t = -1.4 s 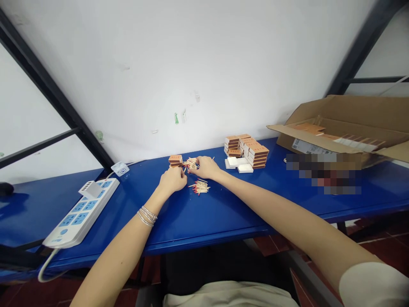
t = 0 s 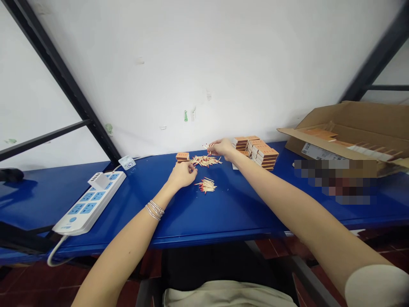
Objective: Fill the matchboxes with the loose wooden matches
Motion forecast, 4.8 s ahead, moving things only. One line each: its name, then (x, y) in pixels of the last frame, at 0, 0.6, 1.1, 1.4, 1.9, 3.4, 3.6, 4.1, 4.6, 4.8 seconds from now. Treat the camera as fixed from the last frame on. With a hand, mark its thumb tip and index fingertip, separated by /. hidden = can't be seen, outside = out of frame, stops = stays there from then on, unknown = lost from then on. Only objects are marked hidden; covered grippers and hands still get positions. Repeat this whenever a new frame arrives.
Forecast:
small handful of wooden matches: (209, 149) (195, 160) (196, 163) (196, 163) (195, 163) (193, 168) (193, 168) stops
left hand: (197, 170)/(196, 173) (209, 170)/(209, 166) (206, 168)/(207, 169) (207, 168)/(207, 168) (204, 163)/(205, 165) (197, 162)/(200, 163) (197, 162)/(201, 164) (203, 167)/(206, 169) (202, 166)/(206, 168) (198, 164)/(203, 166)
right hand: (206, 151)/(208, 148) (196, 166)/(195, 163) (199, 163)/(196, 162) (200, 163)/(198, 162) (204, 154)/(204, 152) (211, 170)/(210, 171) (215, 178)/(213, 178) (207, 174)/(207, 173) (211, 169)/(208, 171) (216, 179)/(214, 180)

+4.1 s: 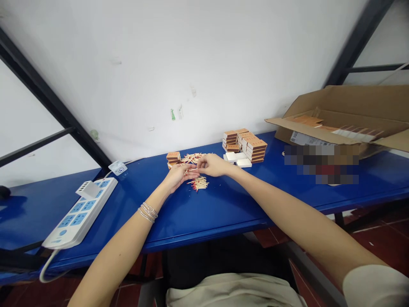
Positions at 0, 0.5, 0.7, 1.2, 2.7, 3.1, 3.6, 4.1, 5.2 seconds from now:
small handful of wooden matches: (187, 171) (186, 171) (185, 170) (188, 174) (186, 170) (186, 169) (185, 170) (186, 170) (195, 174)
left hand: (194, 166)/(197, 167) (192, 165)/(196, 166) (189, 163)/(193, 165) (190, 160)/(199, 166) (187, 166)/(191, 163) (185, 163)/(191, 161) (187, 164)/(191, 162) (187, 166)/(193, 164) (184, 158)/(193, 164)
right hand: (199, 172)/(198, 171) (201, 167)/(199, 168) (207, 176)/(205, 177) (197, 171)/(192, 172) (194, 173)/(194, 173) (201, 177)/(201, 177) (193, 175)/(189, 175) (198, 175)/(196, 176) (199, 175)/(197, 173)

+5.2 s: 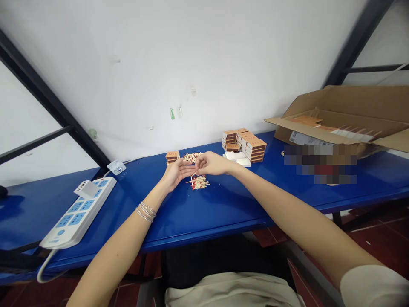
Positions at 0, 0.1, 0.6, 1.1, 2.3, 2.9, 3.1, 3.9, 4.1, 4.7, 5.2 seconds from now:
small handful of wooden matches: hidden hidden hidden hidden (202, 155) (200, 149) (192, 152) (189, 157) (190, 156) (194, 157) (194, 156)
left hand: (184, 158)/(192, 163) (186, 160)/(192, 163) (187, 169)/(187, 169) (192, 178)/(193, 180) (191, 174)/(191, 176) (191, 169)/(190, 169) (197, 167)/(196, 164) (196, 160)/(194, 163) (194, 159)/(192, 162) (198, 166)/(195, 165) (191, 161)/(189, 162)
right hand: (199, 174)/(197, 172) (201, 178)/(199, 176) (204, 174)/(201, 174) (206, 165)/(203, 165) (205, 158)/(204, 157) (199, 150)/(198, 150) (191, 153)/(190, 153) (189, 157)/(187, 157) (189, 154)/(189, 155) (195, 158)/(192, 159) (198, 158)/(195, 159)

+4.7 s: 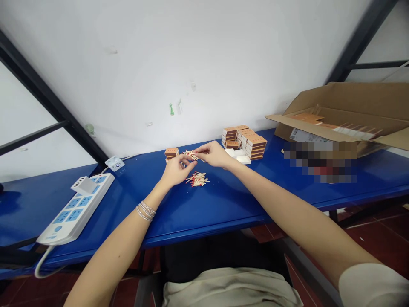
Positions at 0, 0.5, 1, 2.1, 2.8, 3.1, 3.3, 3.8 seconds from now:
left hand: (197, 163)/(193, 162) (190, 158)/(188, 160) (199, 165)/(196, 168) (203, 169)/(199, 172) (196, 161)/(192, 161) (199, 173)/(197, 173) (199, 173)/(198, 174) (194, 190)/(192, 175)
right hand: (194, 155)/(191, 156) (197, 155)/(194, 156) (192, 155)/(192, 153) (192, 156)/(193, 154) (193, 154)/(192, 154) (200, 157)/(199, 154) (198, 154)/(198, 150) (206, 190)/(196, 173)

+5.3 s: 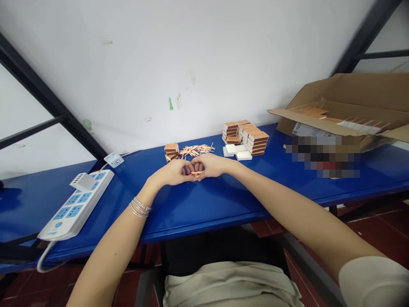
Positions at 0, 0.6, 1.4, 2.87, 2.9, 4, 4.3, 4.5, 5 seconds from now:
white matchbox tray: (231, 148) (231, 148) (231, 148) (228, 148) (228, 148) (217, 180) stops
left hand: (198, 181)/(193, 175) (189, 181)/(192, 175) (188, 175)/(193, 169) (207, 184)/(206, 166) (206, 184)/(205, 166) (201, 179)/(202, 169) (202, 178)/(203, 169) (202, 176)/(202, 169) (202, 174)/(199, 176)
right hand: (198, 183)/(194, 174) (199, 182)/(192, 172) (201, 176)/(196, 172) (224, 153)/(231, 145) (224, 153)/(231, 145) (220, 186)/(204, 174) (206, 179)/(204, 170) (205, 181)/(204, 171) (209, 174)/(207, 171)

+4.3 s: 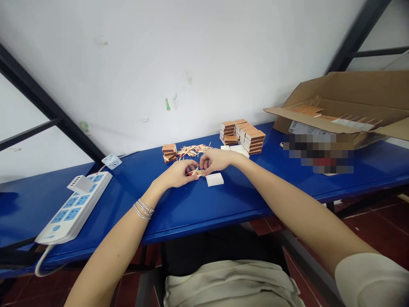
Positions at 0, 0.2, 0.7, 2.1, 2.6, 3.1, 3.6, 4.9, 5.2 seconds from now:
left hand: (200, 178)/(201, 169) (200, 176)/(200, 169) (200, 174)/(197, 176) (198, 173)/(198, 170) (198, 174)/(199, 171) (198, 173)/(198, 173) (197, 173)/(196, 173) (195, 173)/(192, 174) (194, 175)/(192, 175)
right hand: (204, 179)/(202, 170) (203, 181)/(202, 171) (207, 174)/(205, 171) (205, 177)/(204, 171) (206, 175)/(202, 170) (205, 172)/(200, 169) (205, 172)/(201, 167) (195, 170)/(195, 172) (195, 170)/(195, 172)

